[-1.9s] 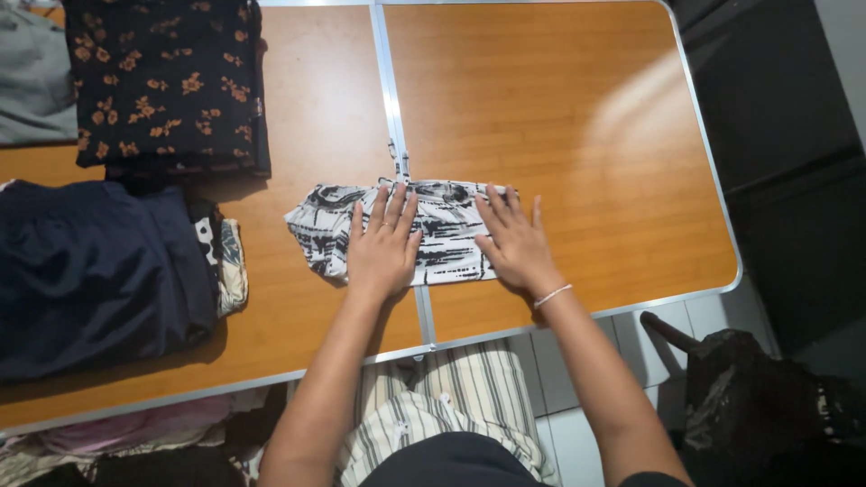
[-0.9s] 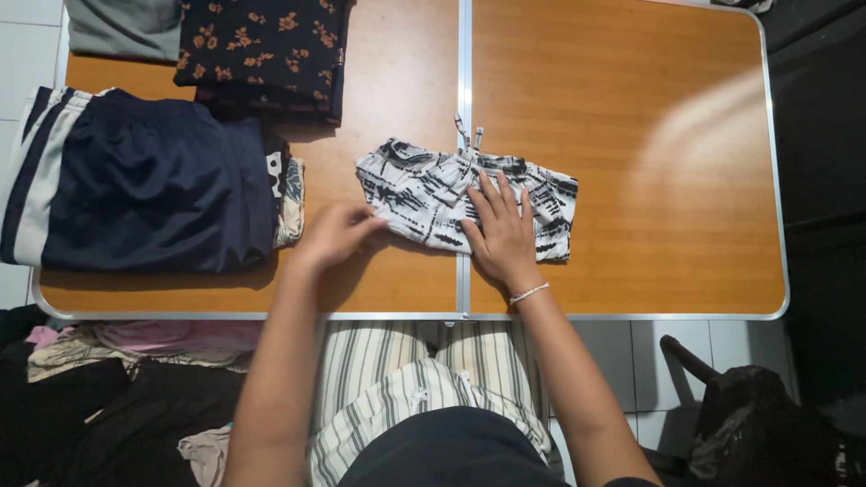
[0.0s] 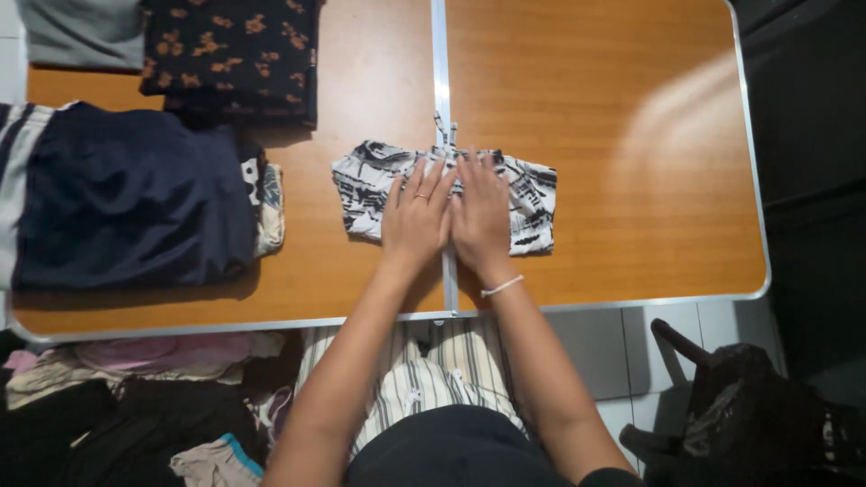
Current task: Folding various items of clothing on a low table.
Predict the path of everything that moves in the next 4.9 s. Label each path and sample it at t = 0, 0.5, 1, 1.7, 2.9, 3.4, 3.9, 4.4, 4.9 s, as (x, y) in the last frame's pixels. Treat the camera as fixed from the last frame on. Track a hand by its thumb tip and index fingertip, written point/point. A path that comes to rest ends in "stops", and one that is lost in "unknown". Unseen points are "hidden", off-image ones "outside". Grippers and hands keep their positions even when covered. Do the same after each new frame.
black-and-white patterned shorts: (445, 199) (445, 199) (449, 207) (426, 234) (422, 206) stops
left hand: (434, 205)/(439, 175) (436, 209)/(441, 175) (370, 246)/(377, 231) (329, 133)/(336, 138) (370, 168)/(370, 133) (388, 173)/(388, 135) (387, 178)/(386, 143) (426, 207)/(429, 171) (369, 192)/(365, 156)
right hand: (453, 201)/(464, 163) (502, 224)/(529, 178) (535, 260)/(530, 242) (557, 227)/(546, 218) (435, 210)/(438, 173) (438, 212)/(440, 175) (512, 227)/(530, 192) (426, 209)/(436, 172) (467, 231)/(478, 192)

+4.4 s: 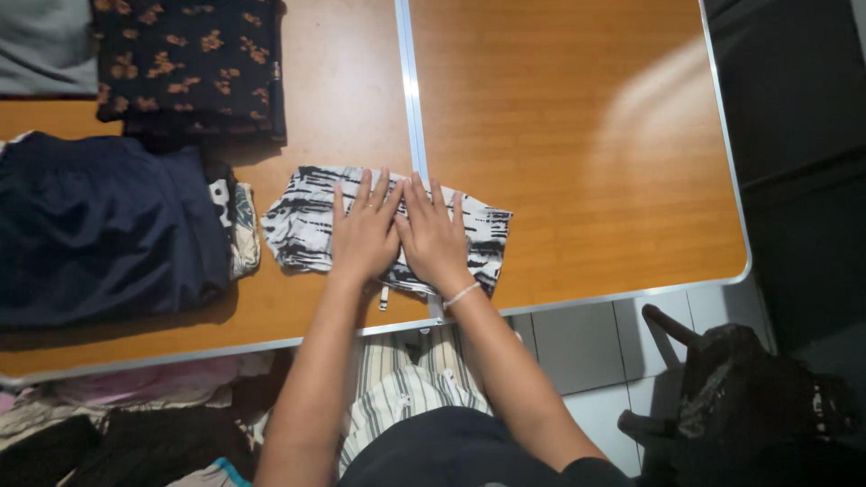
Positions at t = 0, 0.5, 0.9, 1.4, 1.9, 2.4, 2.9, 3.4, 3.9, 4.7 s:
black-and-white patterned shorts: (387, 230) (387, 230) (387, 230) (387, 230) (387, 230) (411, 287) (274, 386) outside outside (91, 273)
left hand: (399, 218)/(400, 182) (341, 206)/(334, 170) (327, 202)/(318, 166) (316, 210)/(294, 170) (377, 220)/(373, 183) (358, 218)/(351, 186) (172, 318)/(187, 299) outside outside (33, 266)/outside
right hand: (399, 221)/(407, 182) (442, 240)/(451, 200) (467, 253)/(477, 215) (493, 253)/(503, 212) (482, 247)/(491, 208) (503, 254)/(518, 230) (491, 291)/(484, 274) (132, 212)/(95, 198) (135, 326)/(114, 325) (68, 282)/(20, 224)

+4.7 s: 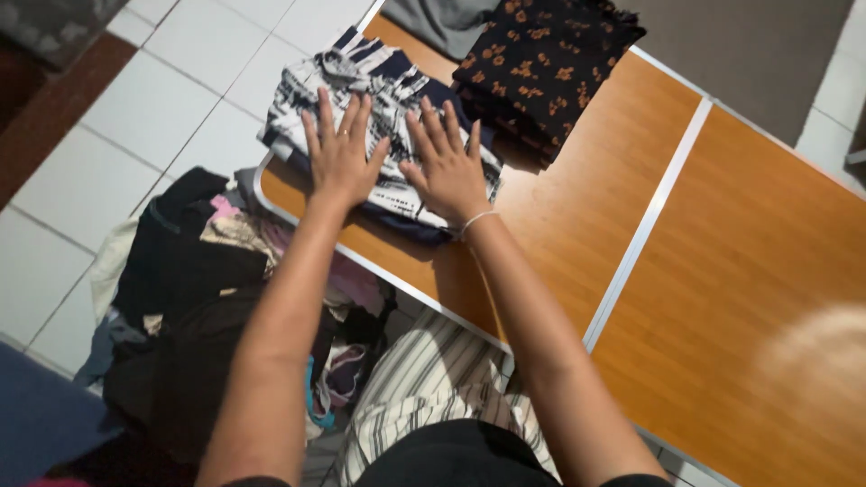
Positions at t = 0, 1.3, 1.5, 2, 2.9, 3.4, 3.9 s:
black garment with wide band: (216, 345) (249, 322) (213, 282) (186, 264) stops
pale pink garment with teal trim: (294, 392) (294, 392) (294, 392) (294, 392) (283, 326) (288, 265) (288, 265)
left hand: (382, 135)/(363, 89) (187, 286)/(183, 287) (67, 266)/(63, 266) (275, 361)/(265, 363) (240, 295)/(224, 286) (237, 338)/(205, 331) (227, 455)/(206, 452)
right hand: (401, 160)/(411, 107) (582, 362)/(583, 344) (557, 352)/(556, 336) (530, 360)/(528, 344) (518, 368)/(515, 351) (530, 372)/(529, 355) (487, 387)/(485, 359)

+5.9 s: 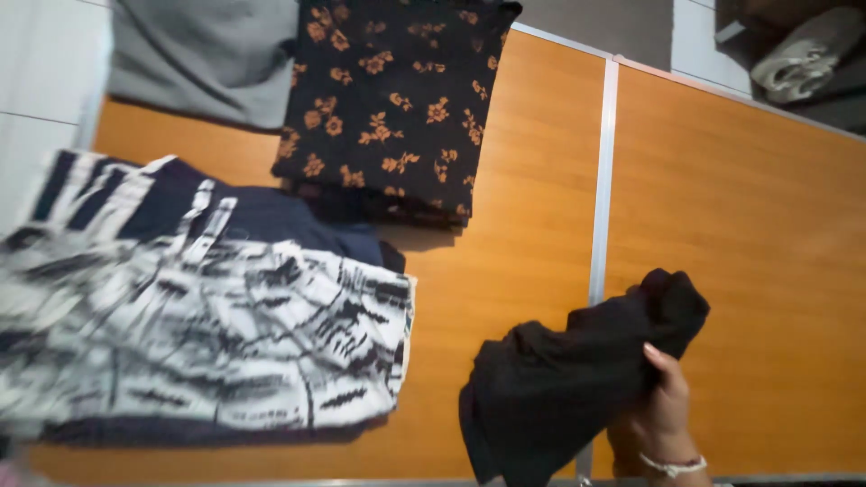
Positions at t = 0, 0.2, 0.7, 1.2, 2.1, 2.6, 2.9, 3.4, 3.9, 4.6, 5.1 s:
black shorts: (575, 376) (582, 380) (578, 395) (597, 420) outside outside outside outside outside outside (579, 443)
right hand: (648, 345)/(619, 317) (656, 353)/(628, 321) (663, 377)/(637, 341) (749, 420)/(691, 374) outside outside outside outside outside outside outside

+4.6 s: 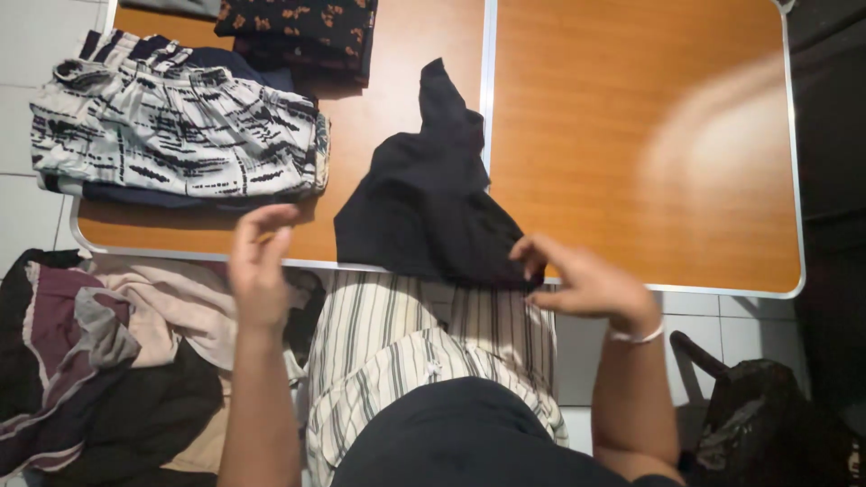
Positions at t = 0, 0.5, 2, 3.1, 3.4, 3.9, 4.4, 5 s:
black shorts: (430, 203) (439, 196) (447, 277) (501, 163) (505, 154) (539, 74) outside (531, 64)
left hand: (294, 229)/(293, 207) (456, 202)/(456, 171) (468, 335)/(469, 317) (446, 217)/(415, 176) (431, 175)/(428, 155) outside outside outside
right hand: (529, 301)/(521, 259) (463, 241)/(484, 228) (474, 278)/(457, 271) (541, 213)/(566, 184) (588, 194)/(592, 183) outside outside outside

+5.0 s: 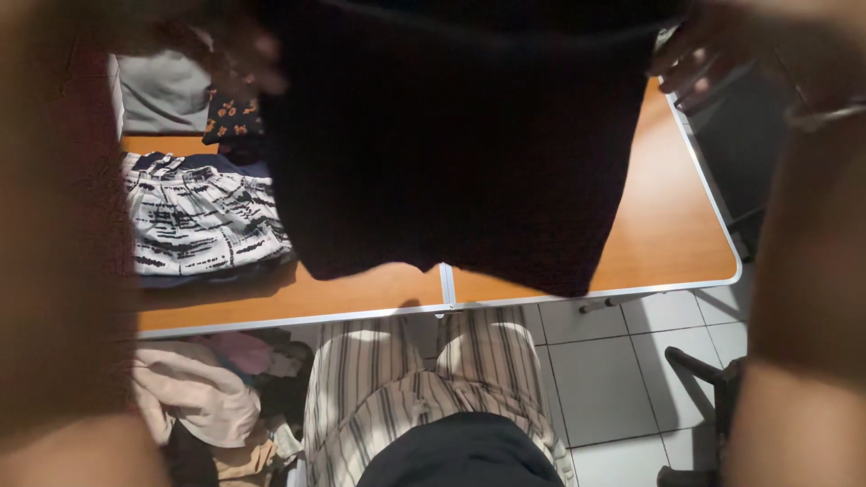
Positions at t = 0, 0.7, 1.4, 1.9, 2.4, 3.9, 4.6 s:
black shorts: (453, 142) (441, 242) (441, 242) (441, 242) (441, 242) (441, 242) (439, 234)
left hand: (236, 32)/(260, 35) (326, 157)/(308, 111) (418, 298)/(395, 252) (396, 222)/(377, 194) (406, 208)/(389, 177) (425, 298)/(431, 276) (380, 340)/(396, 321)
right hand: (676, 3)/(654, 45) (461, 353)/(460, 328) (516, 300)/(538, 267) (440, 186)/(438, 163) (417, 177)/(420, 142) (531, 303)/(532, 287) (553, 339)/(570, 327)

